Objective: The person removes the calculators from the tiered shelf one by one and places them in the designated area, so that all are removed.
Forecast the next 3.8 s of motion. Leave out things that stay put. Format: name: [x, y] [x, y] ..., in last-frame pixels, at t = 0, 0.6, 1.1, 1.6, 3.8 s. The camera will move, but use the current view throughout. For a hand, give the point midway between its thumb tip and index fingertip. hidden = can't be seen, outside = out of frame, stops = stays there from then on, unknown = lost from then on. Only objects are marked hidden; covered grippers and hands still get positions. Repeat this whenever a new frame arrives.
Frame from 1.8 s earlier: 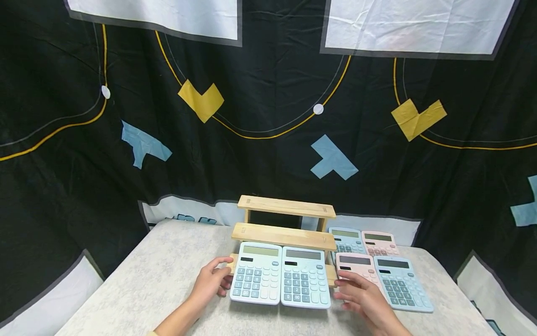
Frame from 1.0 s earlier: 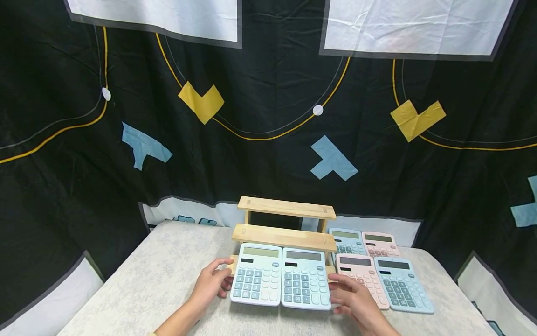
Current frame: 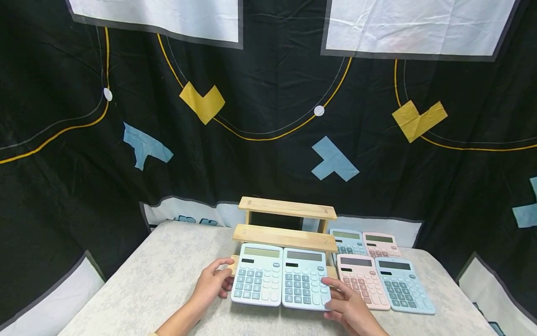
light blue calculator: [305, 279] [306, 279] [307, 281] [310, 284] [387, 307]
right hand: [317, 290] [318, 292] [319, 294] [322, 298] [406, 324]

